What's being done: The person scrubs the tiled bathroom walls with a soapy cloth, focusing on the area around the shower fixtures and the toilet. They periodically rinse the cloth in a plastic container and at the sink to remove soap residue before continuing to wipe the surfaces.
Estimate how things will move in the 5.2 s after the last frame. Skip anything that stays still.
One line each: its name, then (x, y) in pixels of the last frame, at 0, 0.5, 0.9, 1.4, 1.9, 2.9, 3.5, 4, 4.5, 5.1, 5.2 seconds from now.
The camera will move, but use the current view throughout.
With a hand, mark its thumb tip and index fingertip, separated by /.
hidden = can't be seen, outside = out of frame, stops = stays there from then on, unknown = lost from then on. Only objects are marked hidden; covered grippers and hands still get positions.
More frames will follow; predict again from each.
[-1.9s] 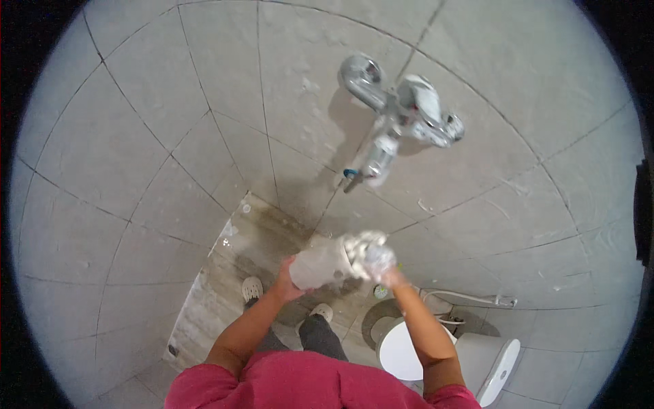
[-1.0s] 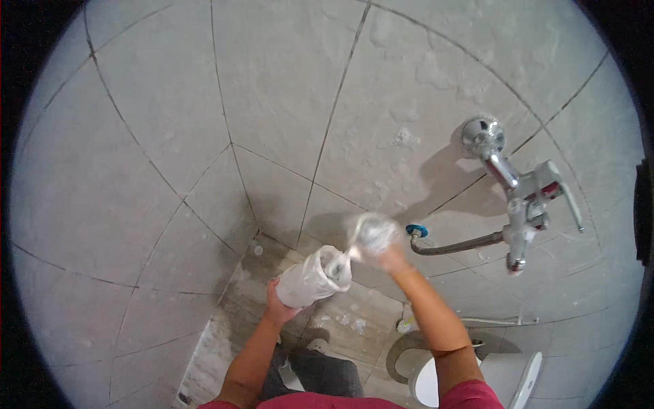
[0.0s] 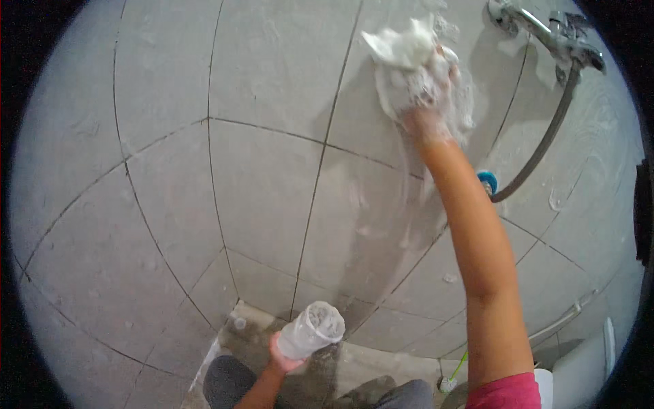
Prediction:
translucent plastic container: (310, 331) (328, 335) (329, 341) (328, 339) (338, 350) (330, 357) (345, 362) (322, 371) (373, 371) (387, 369) (389, 372)
soapy white cloth: (407, 53) (378, 137) (269, 61) (280, 42) (296, 222) (546, 185) (502, 250) (565, 192) (568, 224) (530, 288) (548, 275)
left hand: (282, 337)/(299, 328) (294, 332)/(317, 328) (297, 338)/(319, 335) (291, 334)/(312, 333) (307, 339)/(327, 340) (301, 346)/(322, 348) (342, 383)/(334, 365) (324, 396)/(312, 379) (349, 382)/(365, 372) (367, 374)/(381, 365) (369, 377)/(383, 367)
right hand: (384, 82)/(389, 51) (380, 132)/(363, 102) (285, 75)/(284, 53) (282, 60)/(267, 41) (306, 228)/(286, 217) (526, 185)/(536, 167) (505, 248)/(505, 224) (557, 195)/(559, 178) (579, 228)/(572, 203) (542, 284)/(538, 268) (559, 270)/(555, 258)

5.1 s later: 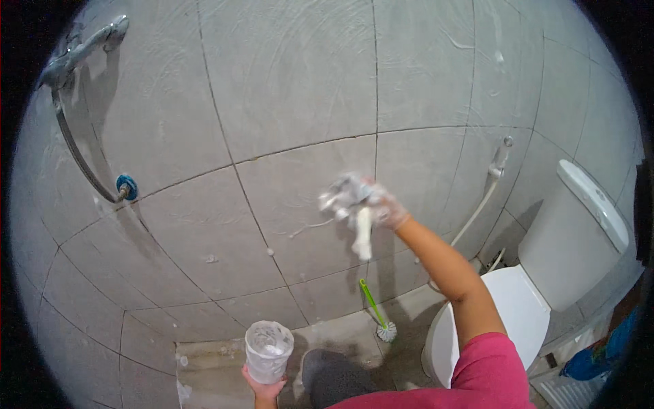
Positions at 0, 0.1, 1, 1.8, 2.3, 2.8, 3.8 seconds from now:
translucent plastic container: (268, 353) (268, 355) (282, 355) (278, 363) (275, 363) (278, 362) (289, 361)
soapy white cloth: (350, 206) (383, 170) (387, 227) (366, 123) (464, 133) (402, 138) (324, 179)
left hand: (244, 364)/(260, 351) (244, 367)/(261, 353) (253, 363)/(274, 351) (263, 380)/(259, 362) (272, 374)/(264, 359) (249, 369)/(267, 357) (259, 365)/(279, 351)
right hand: (368, 189)/(350, 173) (397, 154)/(382, 142) (390, 238)/(391, 230) (350, 123)/(359, 114) (452, 120)/(461, 114) (380, 141)/(398, 117) (319, 181)/(296, 171)

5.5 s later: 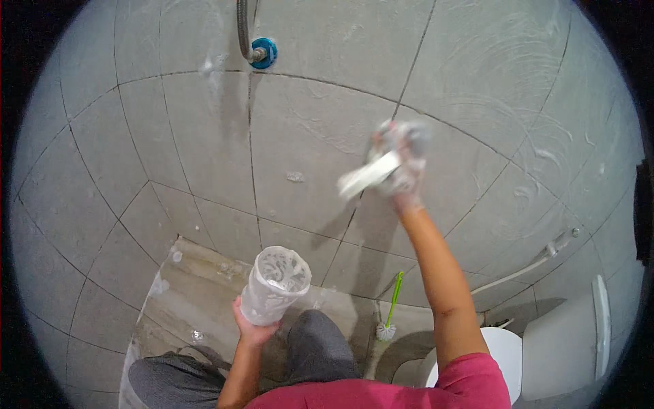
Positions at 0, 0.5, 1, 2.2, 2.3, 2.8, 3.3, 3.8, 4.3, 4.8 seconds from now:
translucent plastic container: (274, 286) (277, 287) (266, 282) (257, 279) (257, 278) (242, 268) (260, 274) (260, 267) (259, 264) (281, 270)
soapy white cloth: (386, 158) (433, 106) (326, 208) (222, 109) (221, 123) (222, 101) (205, 183) (346, 118) (517, 127) (500, 169)
left hand: (239, 297)/(262, 285) (242, 298)/(264, 287) (235, 303)/(255, 284) (228, 301)/(244, 284) (227, 301)/(244, 283) (218, 290)/(233, 274) (233, 295)/(249, 280) (229, 285)/(248, 270) (232, 275)/(251, 264) (251, 276)/(274, 270)
right hand: (368, 159)/(380, 131) (415, 101)/(424, 74) (334, 201)/(322, 184) (223, 126)/(215, 107) (222, 135)/(214, 117) (223, 121)/(213, 100) (216, 178)/(200, 176) (345, 117)/(336, 91) (508, 115)/(544, 123) (489, 157)/(506, 152)

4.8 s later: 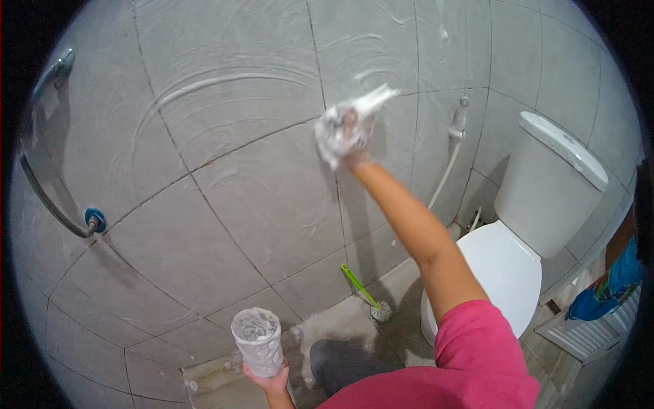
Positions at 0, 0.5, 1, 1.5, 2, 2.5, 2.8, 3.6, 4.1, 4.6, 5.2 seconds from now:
translucent plastic container: (259, 342) (240, 361) (251, 341) (270, 317) (282, 325) (272, 336) (305, 330) hidden hidden hidden hidden
soapy white cloth: (345, 126) (366, 197) (370, 127) (286, 165) (304, 191) (310, 297) (367, 316) hidden hidden hidden hidden
left hand: (243, 363)/(254, 345) (229, 374)/(241, 358) (227, 354)/(242, 341) (245, 326)/(263, 316) (254, 328)/(276, 321) (254, 314)/(294, 316) (267, 273)/(338, 286) unknown
right hand: (327, 126)/(340, 108) (372, 175)/(383, 175) (352, 118)/(373, 105) (262, 153)/(286, 133) (286, 193)/(306, 173) (267, 312)/(272, 300) (299, 332)/(288, 334) unknown

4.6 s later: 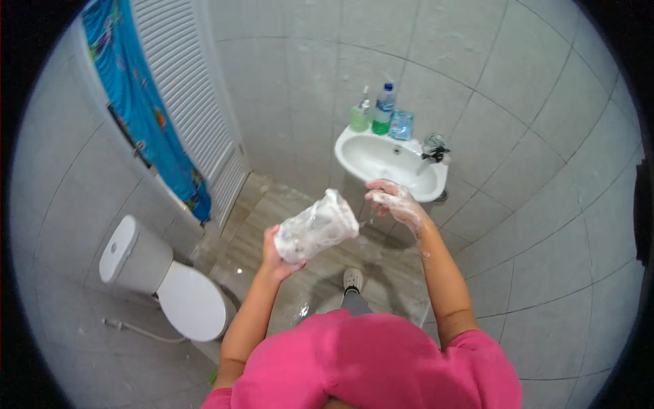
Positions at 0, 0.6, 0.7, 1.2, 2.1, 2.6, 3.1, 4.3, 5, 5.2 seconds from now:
translucent plastic container: (317, 228) (390, 168) (394, 169) (405, 176) (374, 152) (319, 142) (268, 158) (257, 124) (282, 115) (286, 118)
soapy white cloth: hidden hidden hidden hidden (361, 153) (314, 146) (259, 160) (325, 31) (367, 3) (387, 32)
left hand: (276, 224)/(301, 224) (367, 154)/(378, 163) (374, 154)/(383, 163) (387, 162)/(399, 171) (350, 138)/(362, 148) (293, 143)/(312, 141) (240, 159)/(258, 155) (233, 130)/(247, 124) (257, 117)/(271, 114) (261, 118)/(276, 116)
right hand: (375, 197)/(370, 189) (432, 171)/(430, 158) (434, 172)/(432, 160) (438, 170)/(436, 163) (373, 156)/(363, 152) (323, 148)/(315, 142) (257, 160)/(256, 164) (314, 34)/(314, 32) (364, 6)/outside (388, 25)/(391, 17)

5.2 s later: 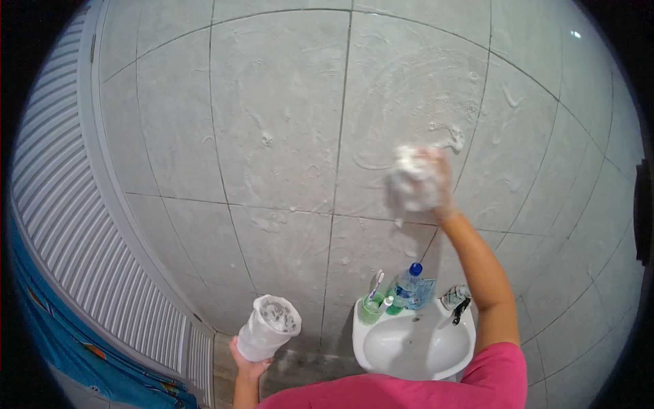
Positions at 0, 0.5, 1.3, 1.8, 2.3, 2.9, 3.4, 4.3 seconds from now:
translucent plastic container: (268, 328) (257, 307) (204, 313) (194, 308) (182, 308) (180, 312) (176, 322) (181, 311)
soapy white cloth: (414, 179) (338, 121) (243, 151) (267, 38) (222, 34) (156, 131) (138, 162) (235, 205)
left hand: (234, 337)/(253, 328) (227, 309)/(247, 307) (175, 311)/(195, 308) (167, 310)/(185, 305) (158, 312)/(174, 304) (157, 320)/(171, 310) (150, 332)/(167, 322) (157, 315)/(173, 309)
right hand: (414, 165)/(418, 149) (339, 128)/(340, 107) (242, 153)/(238, 138) (251, 32)/(264, 22) (212, 50)/(207, 30) (161, 131)/(146, 128) (143, 150)/(134, 147) (240, 203)/(220, 194)

